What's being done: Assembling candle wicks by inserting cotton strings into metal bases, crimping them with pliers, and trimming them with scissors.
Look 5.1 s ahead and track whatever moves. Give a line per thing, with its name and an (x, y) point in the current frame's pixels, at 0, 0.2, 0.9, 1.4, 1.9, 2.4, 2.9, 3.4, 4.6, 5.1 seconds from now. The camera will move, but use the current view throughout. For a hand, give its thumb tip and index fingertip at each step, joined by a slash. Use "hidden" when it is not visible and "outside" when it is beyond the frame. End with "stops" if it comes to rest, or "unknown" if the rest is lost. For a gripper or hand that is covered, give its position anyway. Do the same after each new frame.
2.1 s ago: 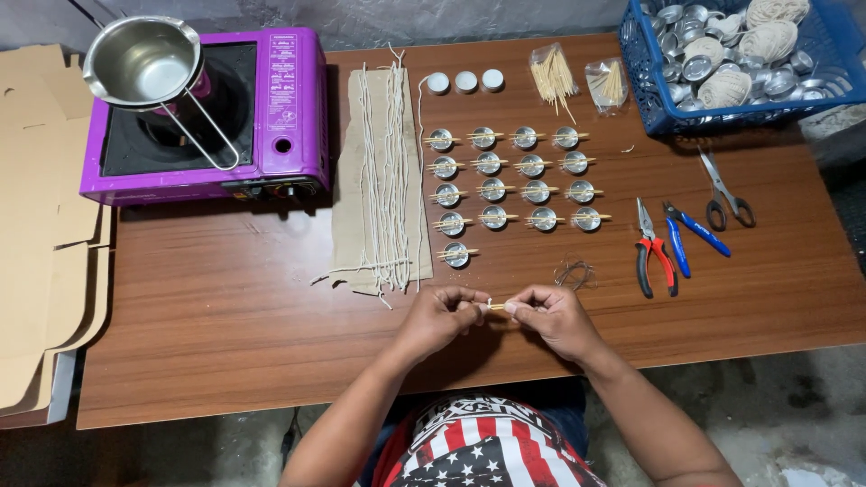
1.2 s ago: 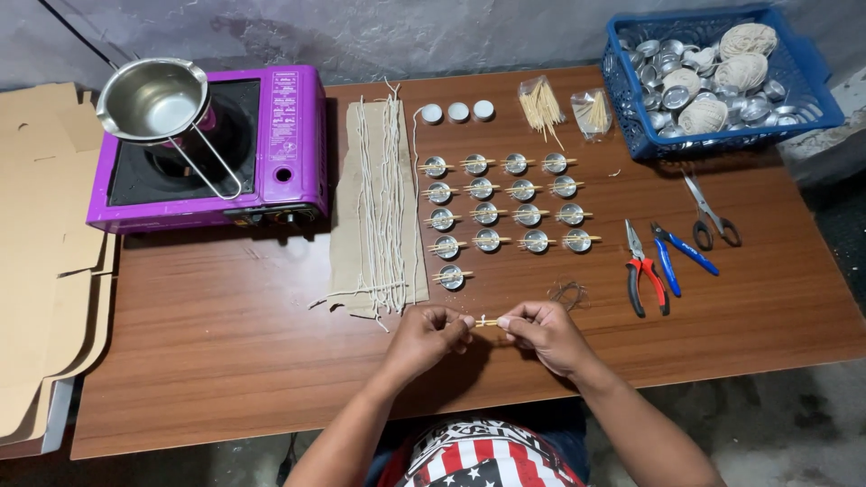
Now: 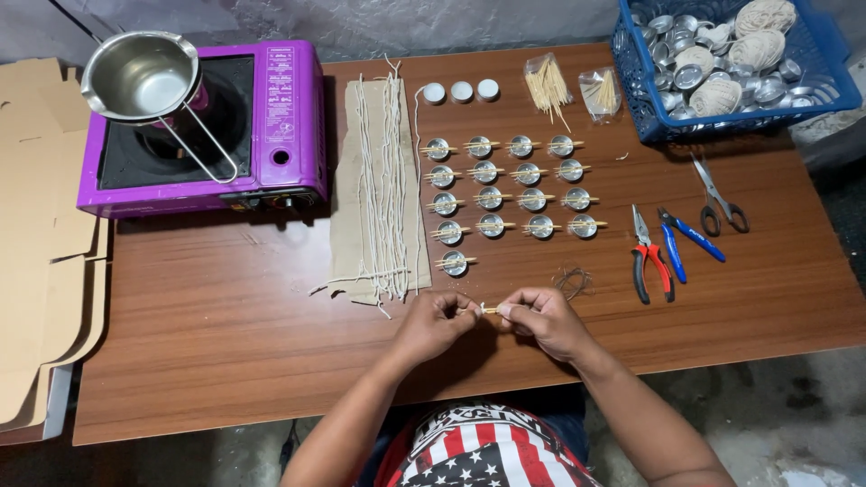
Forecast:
toothpick holder with wick: (489, 310) (491, 312) (491, 319) (488, 311) (463, 294) (452, 294) (453, 296) (452, 293) (453, 300) (477, 295)
metal tealight cup: hidden hidden hidden hidden hidden hidden hidden (692, 78) (498, 258) (496, 260)
left hand: (475, 318)/(477, 318) (477, 321)/(480, 319) (481, 324)/(484, 322) (474, 313)/(476, 314) (449, 299)/(450, 302) (437, 299)/(437, 310) (438, 300)/(440, 307) (438, 296)/(436, 307) (437, 298)/(442, 304) (462, 294)/(466, 299)
right hand: (499, 310)/(496, 312) (500, 315)/(498, 313) (504, 323)/(503, 317) (503, 311)/(502, 309) (574, 229)/(573, 220) (673, 82)/(668, 78) (666, 87)/(658, 79) (690, 81)/(693, 82) (493, 274)/(500, 239) (498, 299)/(497, 288)

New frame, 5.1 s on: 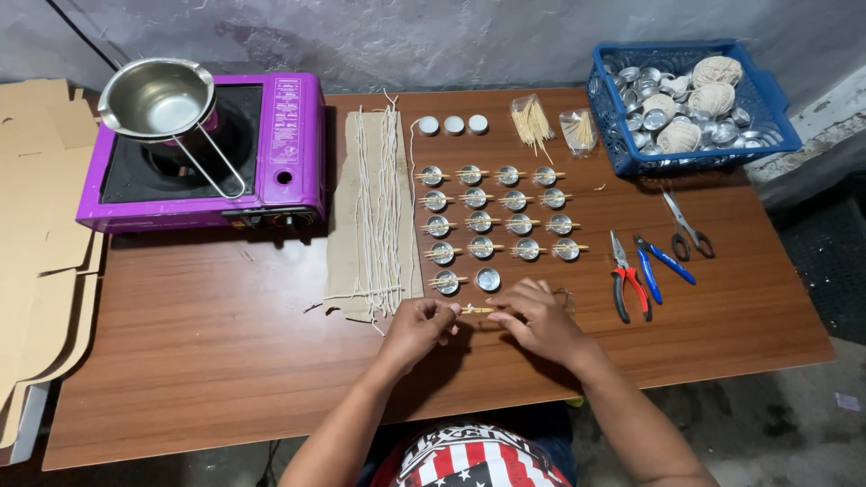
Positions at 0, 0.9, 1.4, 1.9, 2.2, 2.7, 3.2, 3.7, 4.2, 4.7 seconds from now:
toothpick holder with wick: (472, 310) (492, 280) stops
bundle of thin wire: (564, 299) (564, 299) (558, 279) (579, 271) (569, 264) (565, 298) (566, 309) stops
tealight cup with wick holder: (566, 250) (566, 250) (566, 250) (565, 232) (558, 234) (550, 241) (549, 241) (561, 238) (570, 243) (566, 248)
left hand: (456, 310)/(460, 316) (438, 317)/(439, 317) (422, 315)/(427, 313) (406, 311)/(410, 307) stops
right hand: (491, 316)/(489, 305) (503, 283)/(501, 276) (563, 278)/(569, 265) (577, 269)/(586, 254) (564, 280)/(576, 275) (556, 312)/(558, 289) (553, 239)/(564, 232) (549, 242)/(562, 234) (566, 248)/(566, 229) (573, 246)/(571, 239)

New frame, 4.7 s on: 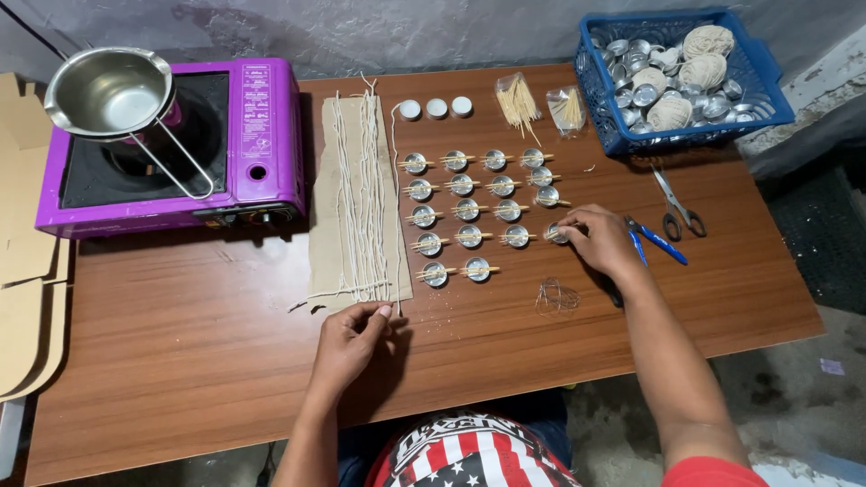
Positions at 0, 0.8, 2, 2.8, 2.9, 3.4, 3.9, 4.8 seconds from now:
left hand: (391, 311)/(395, 307) (391, 314)/(396, 308) (387, 313)/(392, 308) (384, 314)/(388, 310) (385, 314)/(389, 309) (372, 308)/(373, 299) (359, 295)/(360, 282) (350, 314)/(362, 298)
right hand: (561, 232)/(560, 224) (570, 212)/(570, 194) (544, 216)/(552, 195) (537, 193)/(547, 174) (535, 194)/(546, 174) (609, 231)/(606, 219) (645, 273)/(642, 268) (674, 225)/(680, 212)

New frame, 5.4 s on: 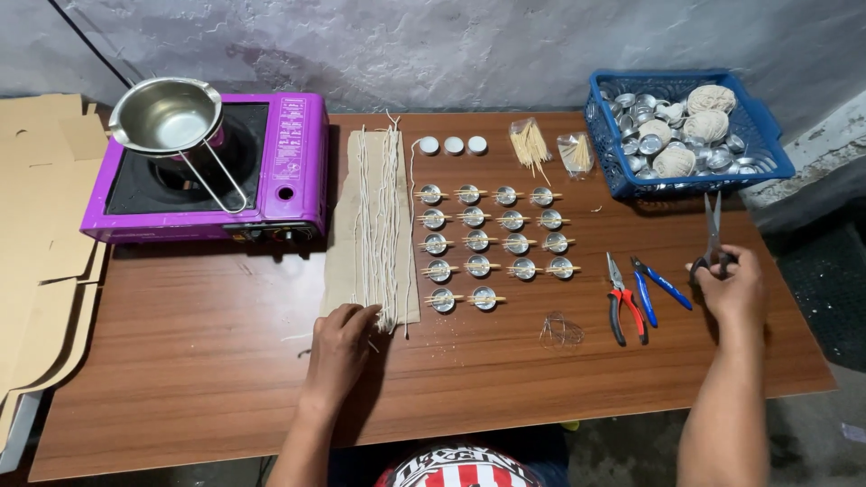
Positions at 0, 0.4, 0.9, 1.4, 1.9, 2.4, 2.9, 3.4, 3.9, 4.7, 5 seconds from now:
black-handled scissors: (713, 246) (645, 271) (596, 291) (480, 353) (456, 373) (449, 381) (448, 383) (444, 377) stops
short cotton wick string: (340, 325) (343, 328) (348, 328) (365, 326) (362, 332) (366, 332) (368, 331) (379, 336) stops
left hand: (367, 323)/(375, 306) (379, 319)/(378, 314) (381, 322)/(385, 318) (394, 327)/(395, 316) (396, 326)/(397, 325) (398, 324)/(398, 321) (401, 326)/(402, 322) (411, 336)/(410, 333) (416, 339)/(416, 336) stops
right hand: (693, 269)/(722, 253) (627, 298)/(638, 269) (583, 326)/(591, 292) (480, 384)/(472, 355) (460, 412)/(452, 387) (452, 413)/(446, 392) (448, 410)/(442, 391) (441, 397)/(437, 381) stops

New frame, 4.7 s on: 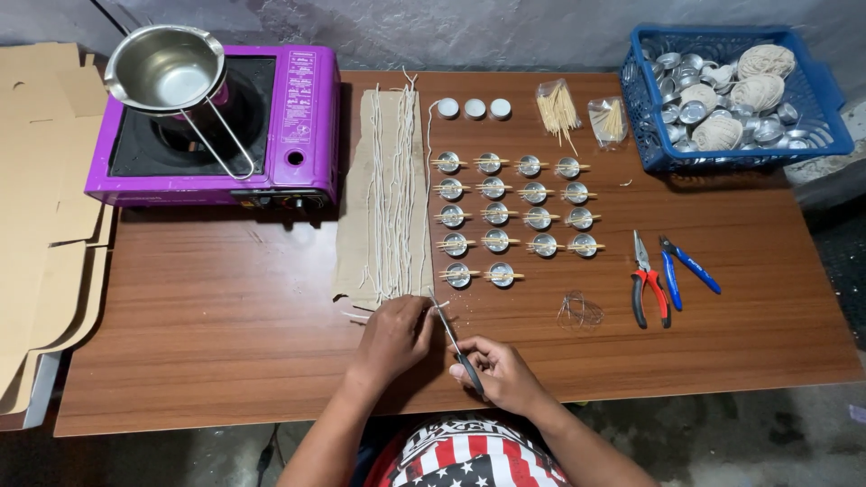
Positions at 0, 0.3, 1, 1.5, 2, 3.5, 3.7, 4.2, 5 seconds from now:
black-handled scissors: (457, 352) (458, 353) (457, 353) (461, 351) (463, 355) (718, 237) (709, 219) (718, 238) (718, 238)
short cotton wick string: (396, 310) (398, 313) (400, 315) (406, 320) (407, 322) (370, 293) stops
left hand: (431, 311)/(428, 311) (431, 312)/(432, 310) (432, 319)/(430, 321) (438, 321)/(435, 328) (438, 322)/(438, 330) (446, 317)/(449, 316) (446, 320)/(454, 315) (451, 313)/(463, 303) (454, 317)/(463, 298)
right hand: (453, 371)/(448, 353) (453, 370)/(448, 353) (450, 374)/(448, 357) (455, 371)/(455, 367) (456, 375)/(456, 371) (723, 251)/(720, 243) (706, 227)/(700, 224) (575, 137)/(577, 148) (570, 135)/(578, 142)

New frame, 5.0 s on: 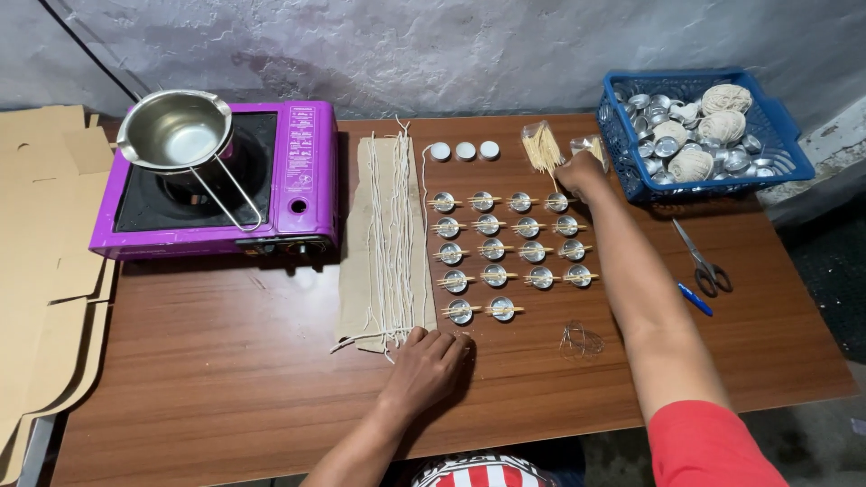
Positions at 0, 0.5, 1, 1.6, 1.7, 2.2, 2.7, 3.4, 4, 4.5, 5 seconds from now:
pair of toothpicks: hidden hidden hidden (529, 219) (501, 269) (471, 358) (470, 357) (469, 351) (484, 357) (487, 365) (489, 371)
left hand: (458, 355)/(465, 335) (455, 353)/(464, 336) (453, 353)/(462, 337) (464, 339)/(463, 330) (469, 334)/(464, 316) (471, 350)/(468, 344) (477, 360)/(472, 354) (475, 358)/(474, 348) (482, 366)/(481, 358) (482, 370)/(483, 361) (482, 375)/(486, 371)
right hand: (555, 172)/(564, 178) (550, 187)/(567, 189) (551, 188)/(569, 188) (536, 232)/(542, 232) (516, 284)/(513, 280) (482, 369)/(481, 361) (479, 372)/(475, 366) (562, 317)/(569, 309) (521, 368)/(517, 359) (487, 382)/(487, 375) (484, 384)/(485, 380)

